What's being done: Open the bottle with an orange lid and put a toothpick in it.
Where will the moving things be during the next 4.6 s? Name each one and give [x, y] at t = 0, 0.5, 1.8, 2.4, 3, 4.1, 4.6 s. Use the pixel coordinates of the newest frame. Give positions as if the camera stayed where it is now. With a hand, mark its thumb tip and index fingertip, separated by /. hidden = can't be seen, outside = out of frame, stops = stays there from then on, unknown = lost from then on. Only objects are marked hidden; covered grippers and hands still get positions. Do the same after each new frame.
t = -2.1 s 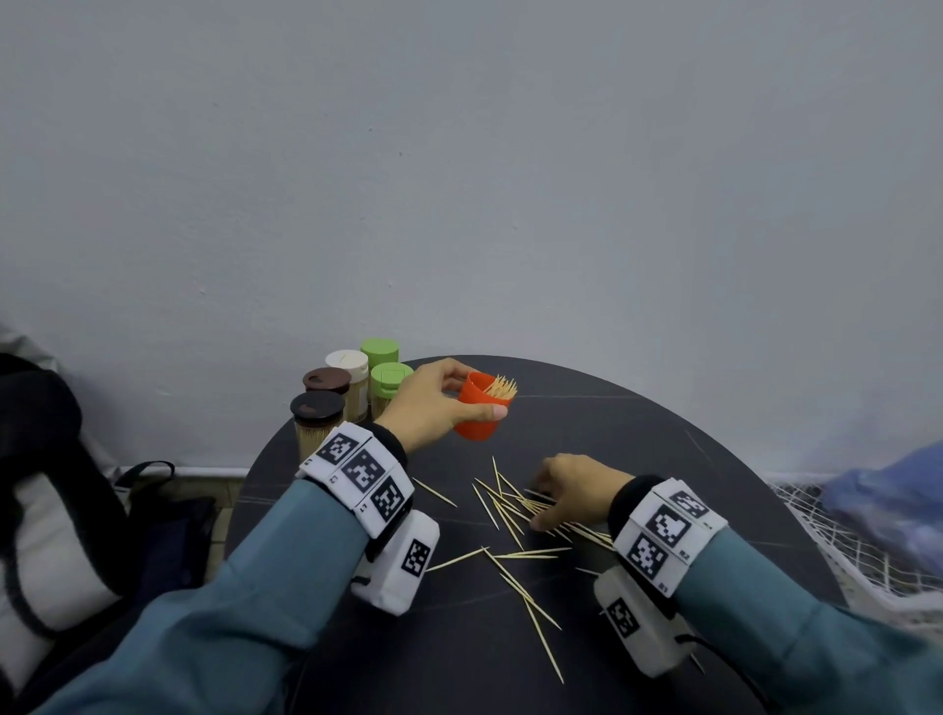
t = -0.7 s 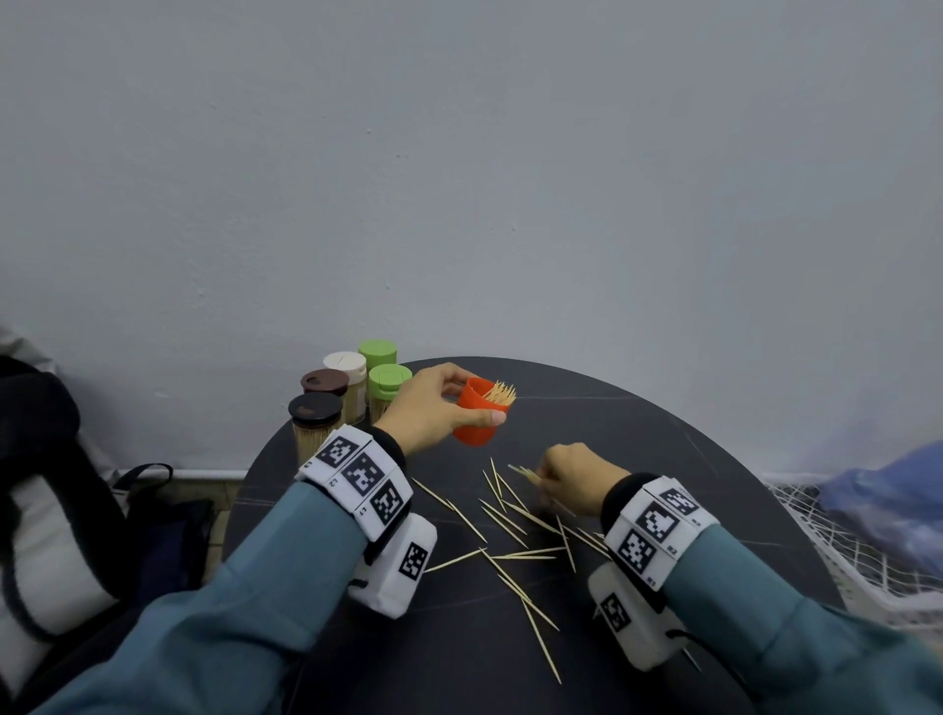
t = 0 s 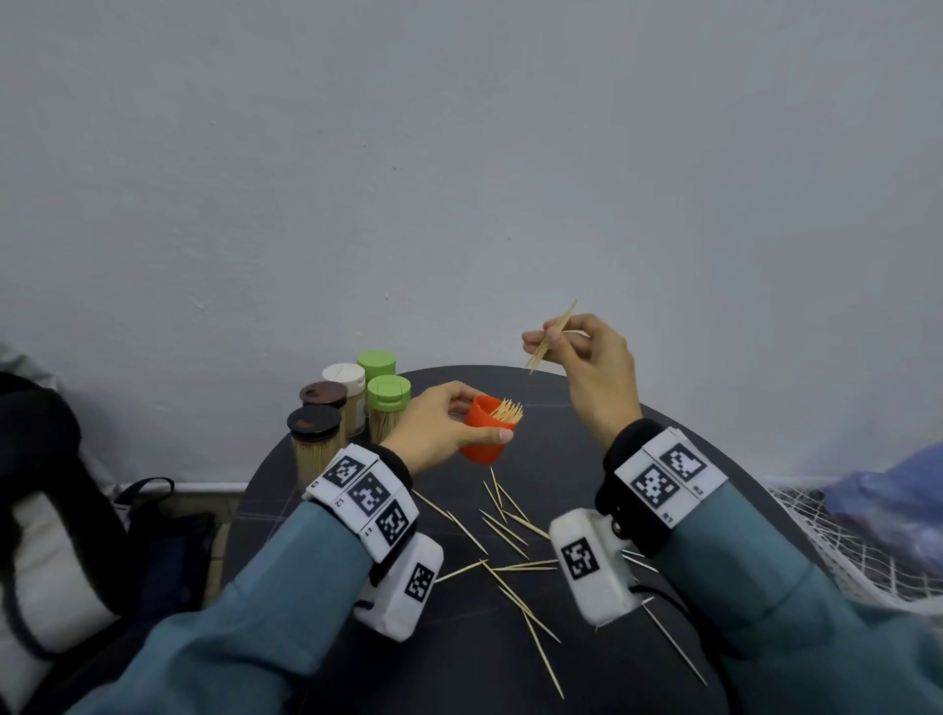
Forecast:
orange toothpick container: [486, 431] [488, 425] [499, 442] stops
bunch of wooden toothpicks: [553, 338] [546, 371] hidden hidden hidden hidden hidden
bunch of wooden toothpicks: [584, 546] [584, 546] [674, 640] [601, 585] [588, 551] [586, 540] [595, 539]
left hand: [509, 433]/[486, 398] [511, 429]/[491, 395] [524, 447]/[503, 408] stops
right hand: [548, 327]/[543, 328] [554, 370]/[539, 366] [667, 645]/[668, 626] [602, 582]/[614, 543] [606, 556]/[601, 551] [595, 531]/[598, 531] [606, 535]/[607, 537]

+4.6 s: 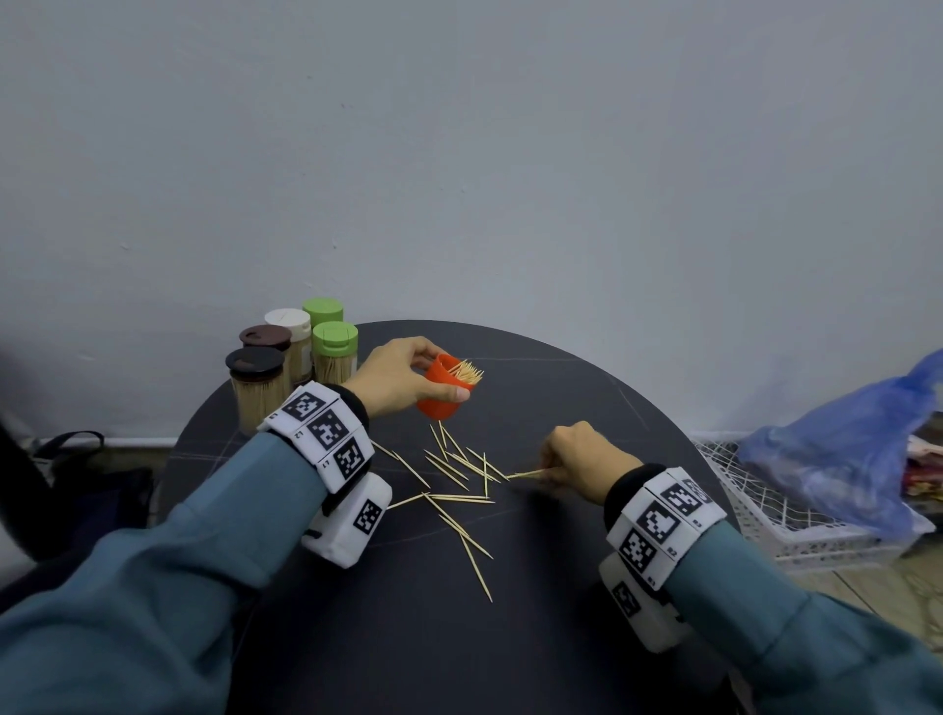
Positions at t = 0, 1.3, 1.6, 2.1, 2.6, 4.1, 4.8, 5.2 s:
orange toothpick container: [443, 388] [426, 367] [411, 366] [418, 371] [421, 374] [424, 377] [386, 361] [389, 364]
bunch of wooden toothpicks: [460, 467] [460, 467] [451, 463] [450, 468] [459, 469] [469, 319] hidden hidden
bunch of wooden toothpicks: [442, 436] [442, 436] [442, 436] [442, 436] [442, 436] [442, 436] [417, 435] [427, 446]
left hand: [467, 391]/[449, 355] [448, 368]/[424, 338] [433, 364]/[410, 333] [439, 373]/[418, 341] [441, 377]/[420, 343] [446, 380]/[425, 347] [408, 357]/[387, 326] [413, 362]/[391, 330]
right hand: [541, 470]/[542, 473] [483, 345]/[486, 336] [450, 478]/[485, 449] [450, 473]/[464, 442] [460, 469]/[471, 448] [480, 319]/[472, 322] [411, 445]/[423, 413] [422, 432]/[432, 414]

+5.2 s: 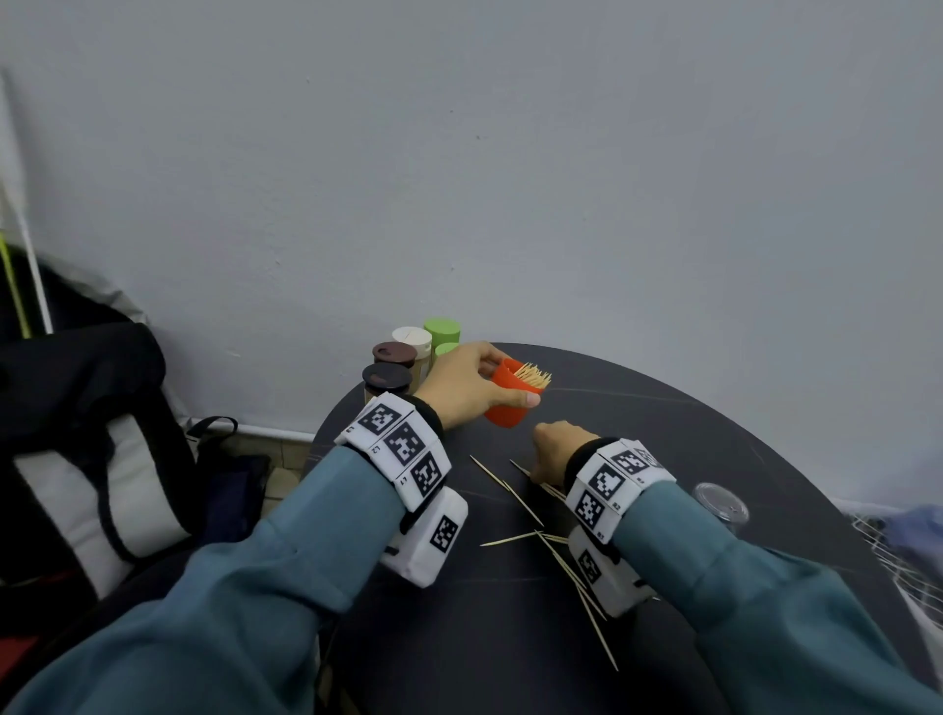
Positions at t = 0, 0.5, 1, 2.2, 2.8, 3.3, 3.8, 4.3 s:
orange toothpick container: [511, 394] [519, 401] [518, 398] [497, 378] [496, 376] [498, 383] [504, 394] [532, 407]
bunch of wooden toothpicks: [532, 478] [598, 358] hidden hidden hidden hidden hidden hidden
bunch of wooden toothpicks: [507, 488] [507, 488] [507, 488] [489, 469] [504, 526] [509, 542] [567, 342] hidden
left hand: [538, 394]/[514, 359] [545, 405]/[522, 367] [541, 401]/[518, 365] [521, 380]/[494, 345] [520, 376]/[493, 341] [522, 382]/[497, 347] [530, 398]/[505, 361] [557, 415]/[534, 374]
right hand: [531, 464]/[540, 446] [581, 340]/[582, 335] [589, 323]/[564, 334] [490, 464]/[494, 445] [507, 524]/[502, 522] [517, 544]/[513, 533] [562, 346]/[563, 335] [602, 341]/[590, 339]

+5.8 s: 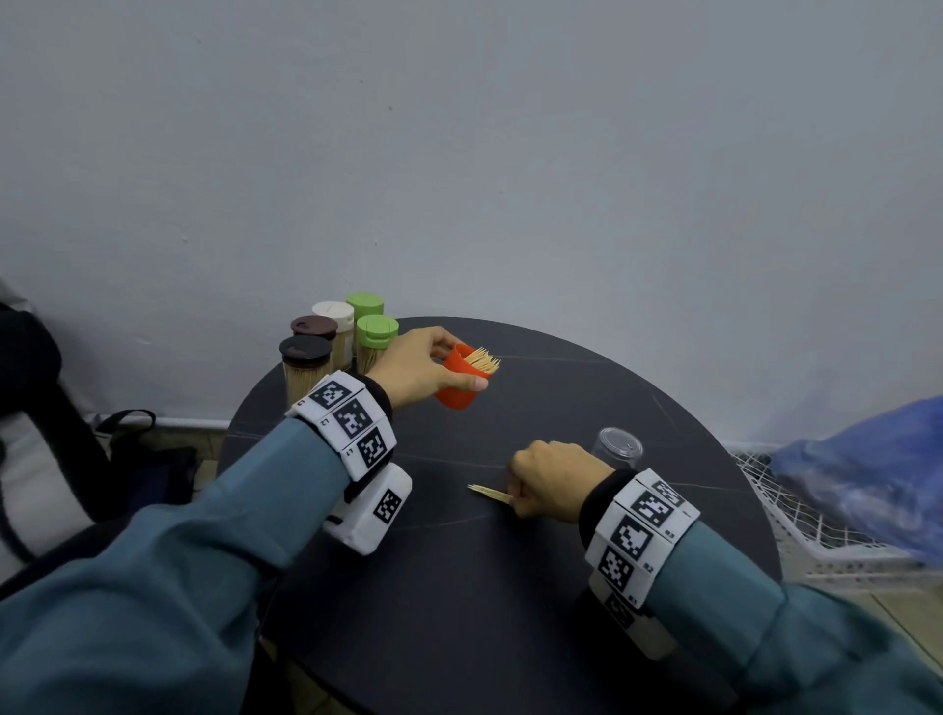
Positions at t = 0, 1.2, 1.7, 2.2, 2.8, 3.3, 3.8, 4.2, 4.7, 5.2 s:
orange toothpick container: [463, 377] [454, 374] [448, 367] [449, 371] [445, 376] [456, 373] [485, 380] [482, 386] [470, 389] [461, 391]
clear plastic lid: [617, 448] [617, 448] [617, 448] [617, 448] [617, 448] [617, 448] [617, 448] [567, 369] [509, 360] [489, 356]
bunch of wooden toothpicks: [494, 494] [456, 334] hidden hidden hidden hidden hidden hidden hidden hidden
single pale toothpick: [529, 510] [529, 510] [529, 510] [524, 492] [487, 304] [482, 328] hidden hidden hidden hidden
left hand: [486, 381]/[465, 346] [473, 379]/[455, 347] [470, 369]/[449, 336] [471, 376]/[450, 341] [466, 376]/[446, 344] [479, 374]/[460, 344] [507, 383]/[490, 353] [505, 387]/[495, 358] [493, 394]/[484, 361] [486, 397]/[480, 367]
right hand: [514, 496]/[511, 486] [462, 333]/[447, 330] [518, 446]/[510, 444] [515, 466]/[517, 473] [489, 297]/[491, 270] [494, 316]/[482, 322] [585, 436]/[582, 406] [555, 356]/[547, 352] [498, 345]/[492, 347] [476, 353]/[477, 334]

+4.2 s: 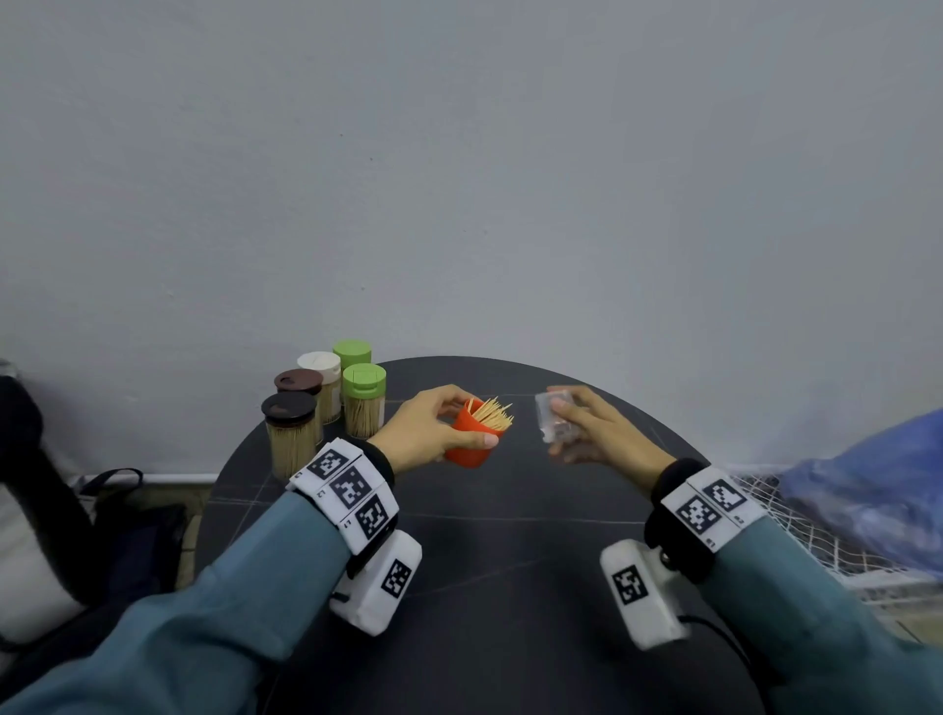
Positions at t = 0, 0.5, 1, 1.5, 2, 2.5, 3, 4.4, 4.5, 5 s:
orange toothpick container: [473, 435] [459, 437] [449, 441] [438, 443] [434, 442] [429, 428] [433, 433] [254, 338] [278, 338] [513, 412]
clear plastic lid: [557, 417] [496, 413] [474, 410] [463, 409] [461, 409] [463, 410] [461, 411] [258, 304] [280, 303] [521, 388]
green-lidded toothpick jar: [364, 400] [364, 400] [364, 400] [364, 400] [364, 400] [364, 400] [364, 400] [358, 395] [374, 391] [558, 388]
left hand: [496, 435]/[485, 403] [484, 443]/[474, 408] [477, 447]/[469, 414] [471, 445]/[459, 412] [466, 448]/[449, 413] [460, 449]/[454, 401] [465, 445]/[455, 407] [296, 347]/[266, 313] [318, 349]/[293, 319] [525, 433]/[514, 397]
right hand: [545, 400]/[538, 395] [485, 393]/[481, 393] [463, 403]/[464, 381] [453, 404]/[449, 381] [447, 408]/[450, 384] [453, 410]/[457, 382] [450, 414]/[449, 385] [358, 406]/[374, 363] [375, 403]/[390, 362] [553, 408]/[556, 372]

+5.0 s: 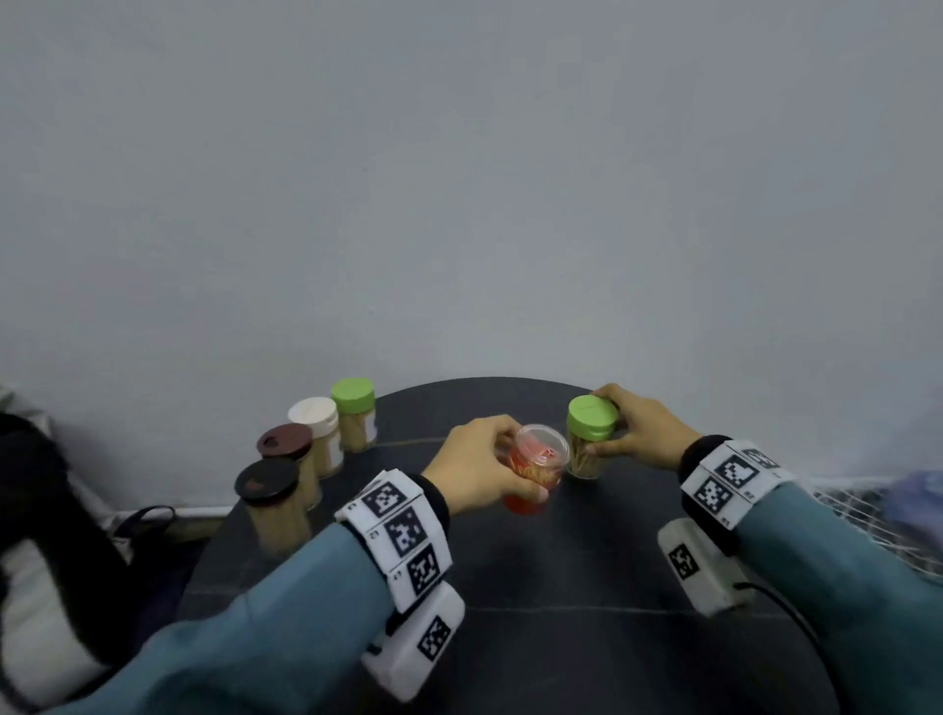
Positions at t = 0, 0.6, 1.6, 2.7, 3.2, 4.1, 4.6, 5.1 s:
orange toothpick container: [530, 481] [619, 497] [616, 490] [616, 490] [616, 490] [618, 494] [627, 495] hidden
clear plastic lid: [539, 450] [622, 468] [619, 467] [619, 467] [619, 467] [615, 470] [621, 466] hidden
green-lidded toothpick jar: [591, 435] [602, 438] [600, 436] [600, 436] [600, 436] [600, 436] [607, 430] [613, 424]
green-lidded toothpick jar with label: [355, 414] [355, 414] [355, 414] [450, 436] [556, 421] [559, 429] [560, 428] hidden
black-lidded toothpick jar: [274, 506] [274, 506] [274, 506] [368, 517] [536, 484] [565, 486] [566, 482] hidden
left hand: [550, 498]/[537, 448] [628, 512]/[596, 464] [325, 478]/[297, 430] [393, 522]/[373, 480] [545, 497]/[532, 456] [563, 497]/[563, 394] [567, 493]/[551, 401] [328, 435]/[335, 404]
right hand: [589, 452]/[592, 404] [613, 468]/[602, 429] [397, 437]/[397, 381] [448, 441]/[447, 384] [561, 436]/[537, 392] [621, 526]/[576, 403] [606, 503]/[576, 388] [406, 436]/[394, 379]

